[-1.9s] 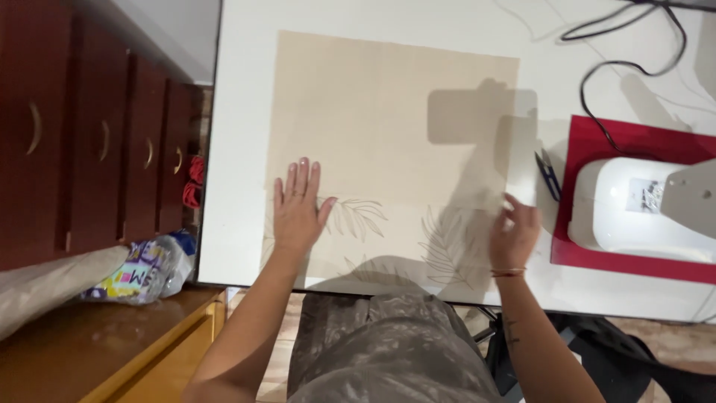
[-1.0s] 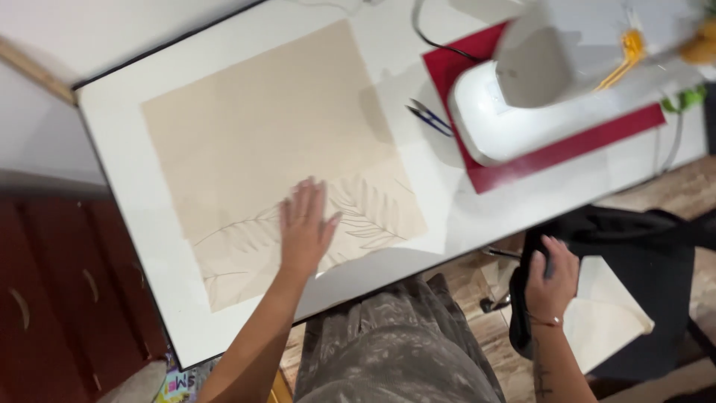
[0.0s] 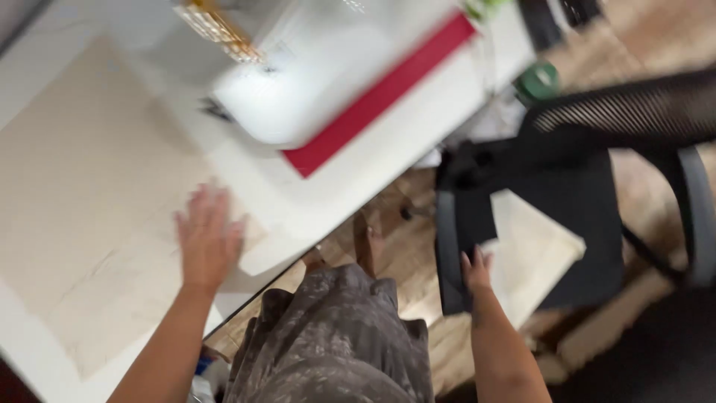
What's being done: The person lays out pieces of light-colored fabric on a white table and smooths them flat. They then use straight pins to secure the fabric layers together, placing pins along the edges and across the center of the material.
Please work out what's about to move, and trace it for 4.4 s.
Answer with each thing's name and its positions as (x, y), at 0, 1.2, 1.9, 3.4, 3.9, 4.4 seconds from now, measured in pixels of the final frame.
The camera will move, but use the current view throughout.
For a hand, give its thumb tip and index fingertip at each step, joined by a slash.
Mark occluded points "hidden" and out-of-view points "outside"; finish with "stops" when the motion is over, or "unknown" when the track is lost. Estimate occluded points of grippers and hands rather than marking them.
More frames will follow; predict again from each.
plain cream rectangular fabric piece: (530, 253) (273, 233) (286, 244) outside outside (6, 376)
left hand: (241, 221)/(225, 189) (87, 318)/(71, 306) (89, 318)/(73, 308) (74, 389)/(54, 339) (7, 374)/(9, 358) outside
right hand: (462, 253)/(476, 242) (215, 157)/(229, 151) (229, 156)/(241, 149) unknown

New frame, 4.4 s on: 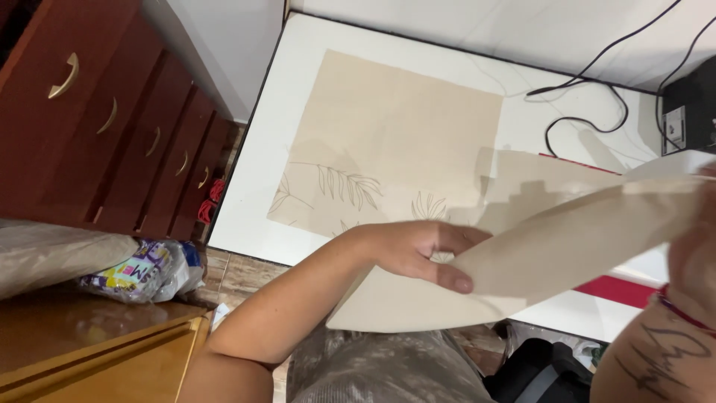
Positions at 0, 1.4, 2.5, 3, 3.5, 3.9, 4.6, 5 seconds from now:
plain cream rectangular fabric piece: (520, 257) (399, 180) (378, 292) (385, 189) (388, 186) (387, 194) (386, 198) (388, 200)
left hand: (467, 290)/(489, 283) (415, 175)/(431, 128) (240, 279)/(265, 277) (305, 117)/(290, 122) (305, 168)/(288, 140) (289, 184)/(282, 158) (291, 194)/(287, 170) (288, 197)/(289, 182)
right hand: outside/(707, 172) (413, 193)/(440, 147) (531, 363)/(525, 369) (484, 175)/(497, 191) (475, 227)/(497, 204) (470, 235)/(493, 219) (466, 244)/(490, 227) (468, 253)/(492, 234)

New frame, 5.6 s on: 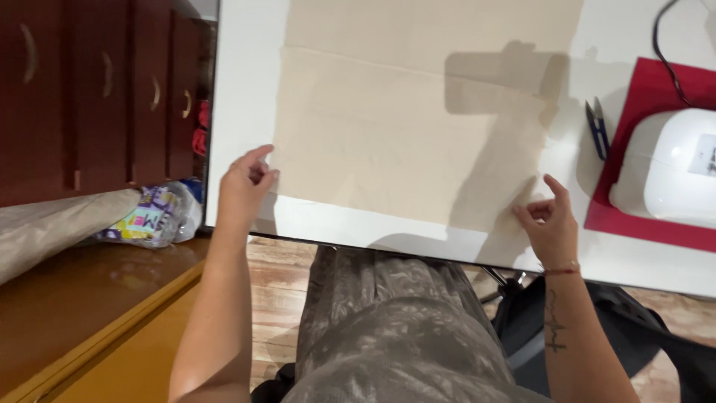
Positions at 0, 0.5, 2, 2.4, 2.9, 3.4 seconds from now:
left hand: (277, 176)/(271, 149) (277, 175)/(268, 149) (279, 177)/(269, 141) (329, 128)/(312, 94) (357, 106)/(355, 66) (331, 98)/(322, 58)
right hand: (517, 209)/(550, 178) (517, 209)/(549, 180) (522, 209)/(544, 183) (494, 169)/(508, 139) (482, 117)/(489, 85) (526, 117)/(540, 84)

